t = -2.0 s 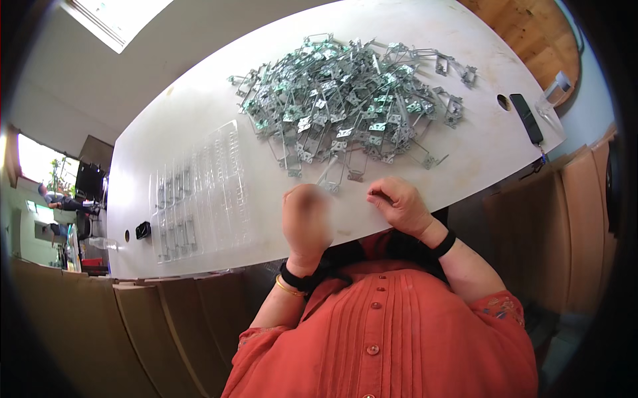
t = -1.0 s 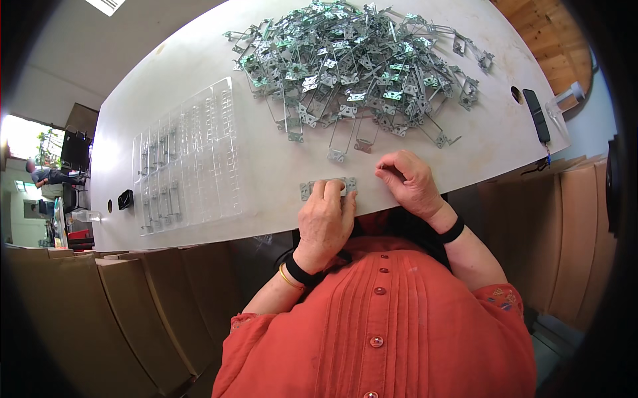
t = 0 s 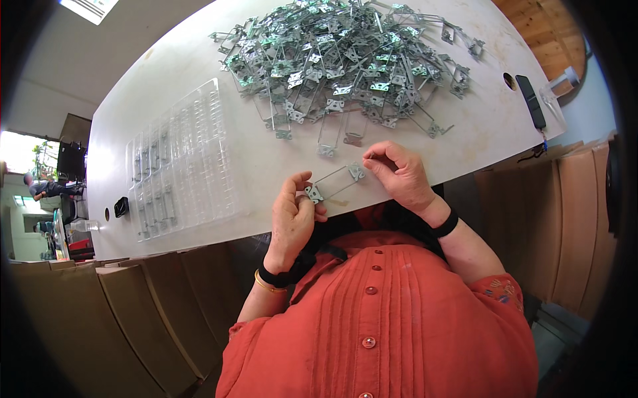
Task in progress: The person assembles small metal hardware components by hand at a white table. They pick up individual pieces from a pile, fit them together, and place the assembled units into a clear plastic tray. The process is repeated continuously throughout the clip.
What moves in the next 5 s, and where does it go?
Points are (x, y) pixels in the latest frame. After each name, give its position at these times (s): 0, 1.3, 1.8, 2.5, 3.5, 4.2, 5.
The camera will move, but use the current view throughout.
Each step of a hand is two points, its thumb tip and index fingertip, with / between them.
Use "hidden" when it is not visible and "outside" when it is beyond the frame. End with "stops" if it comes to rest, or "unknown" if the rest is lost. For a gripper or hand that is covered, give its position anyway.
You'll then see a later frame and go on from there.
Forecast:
left hand: (309, 197)/(311, 175) (341, 196)/(334, 170) stops

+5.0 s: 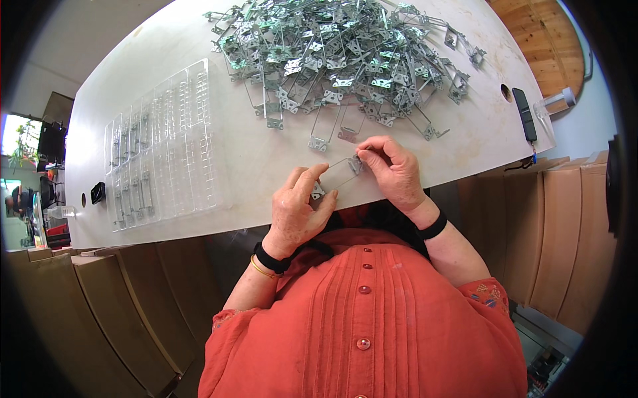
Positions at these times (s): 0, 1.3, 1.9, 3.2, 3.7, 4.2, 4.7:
metal wire hinge with two end plates: (336, 177) (330, 173) (330, 171) (336, 179) (331, 171) (307, 185) (311, 179)
thin dark metal pin tool: (358, 154) (358, 157) (358, 156) (358, 157) (356, 163) (353, 169) (355, 163)
left hand: (330, 193)/(326, 165) (325, 187)/(319, 162) (325, 188)/(319, 162) (324, 192)/(328, 166) (318, 177)/(297, 171) (297, 169)/(290, 154) (307, 174)/(306, 158)
right hand: (361, 154)/(363, 148) (362, 160)/(363, 153) (362, 158)/(363, 153) (360, 161)/(362, 157) (353, 173)/(356, 169) (356, 170)/(357, 167) (356, 169)/(357, 162)

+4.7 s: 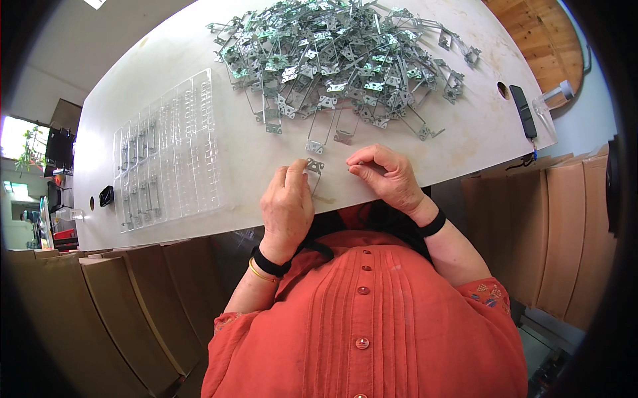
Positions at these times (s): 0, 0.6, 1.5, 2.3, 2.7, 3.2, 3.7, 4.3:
metal wire hinge with two end plates: (310, 181) (312, 177) (334, 184) stops
thin dark metal pin tool: (352, 165) (352, 164) (357, 160) (357, 160) (355, 160) (359, 158) stops
left hand: (306, 176)/(304, 161) (311, 189)/(306, 158) (335, 196)/(337, 166) (338, 194)/(335, 167) (335, 195)/(329, 168) (333, 193)/(325, 164) stops
right hand: (353, 170)/(354, 164) (355, 166)/(354, 161) (362, 159)/(357, 151) stops

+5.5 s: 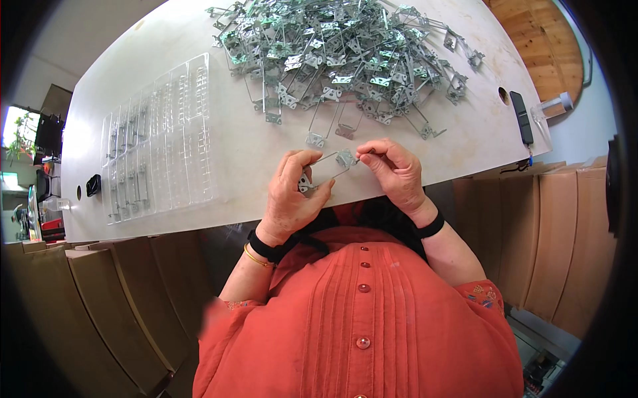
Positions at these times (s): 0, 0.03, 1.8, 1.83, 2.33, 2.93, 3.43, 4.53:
left hand: (327, 182)/(318, 155) (327, 182)/(318, 155) (327, 182)/(318, 155) (327, 182)/(318, 155) (328, 183)/(319, 154) (329, 182)/(319, 155) (313, 176)/(310, 174) (326, 163)/(312, 166)
right hand: (362, 158)/(360, 151) (362, 158)/(360, 151) (359, 162)/(358, 155) (359, 162)/(357, 155) (359, 163)/(358, 156) (359, 164)/(365, 158) (364, 156)/(368, 150) (373, 153)/(376, 148)

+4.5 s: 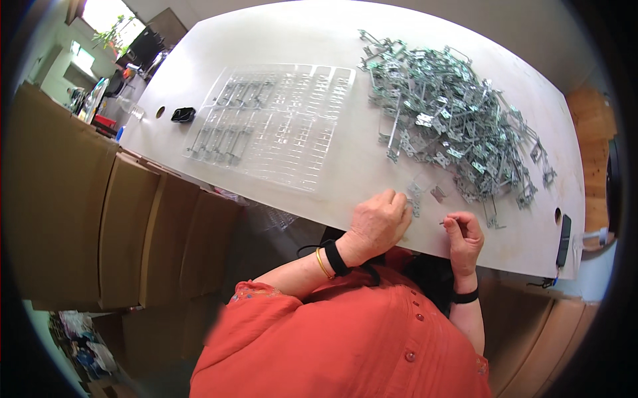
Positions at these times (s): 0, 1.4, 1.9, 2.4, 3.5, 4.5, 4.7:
metal wire hinge with two end plates: (412, 207) (366, 192) (250, 141) (251, 145) (261, 149) (255, 147) (255, 147)
thin dark metal pin tool: (444, 222) (444, 223) (449, 223) (456, 221) (457, 221) (444, 222) (446, 228)
left hand: (410, 211)/(399, 208) (358, 213)/(359, 212) (247, 163)/(247, 156) (241, 163)/(247, 155) (246, 163)/(251, 156) (366, 205)/(377, 196) (400, 211)/(408, 198)
right hand: (446, 220)/(450, 217) (448, 221)/(450, 218) (454, 219)/(456, 216) (460, 216)/(463, 215) (463, 215)/(466, 214) (447, 220)/(449, 218) (448, 226)/(449, 223)

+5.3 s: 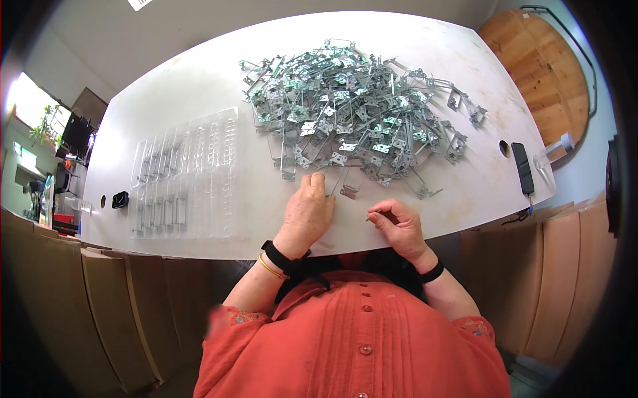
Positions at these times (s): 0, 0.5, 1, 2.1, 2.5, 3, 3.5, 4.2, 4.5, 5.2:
metal wire hinge with two end plates: (330, 177) (324, 176) (329, 219) (335, 223) (337, 227) stops
thin dark metal pin tool: (369, 219) (371, 218) (371, 216) (372, 211) (376, 204) (367, 206) (365, 208) stops
left hand: (331, 198)/(320, 179) (324, 196)/(315, 177) (317, 235)/(313, 212) (326, 237)/(324, 214) (328, 239)/(328, 217) stops
right hand: (371, 219)/(372, 214) (372, 218)/(372, 213) (372, 216)/(373, 212) (373, 211)/(371, 204) (375, 204)/(372, 197) (364, 208)/(364, 203) stops

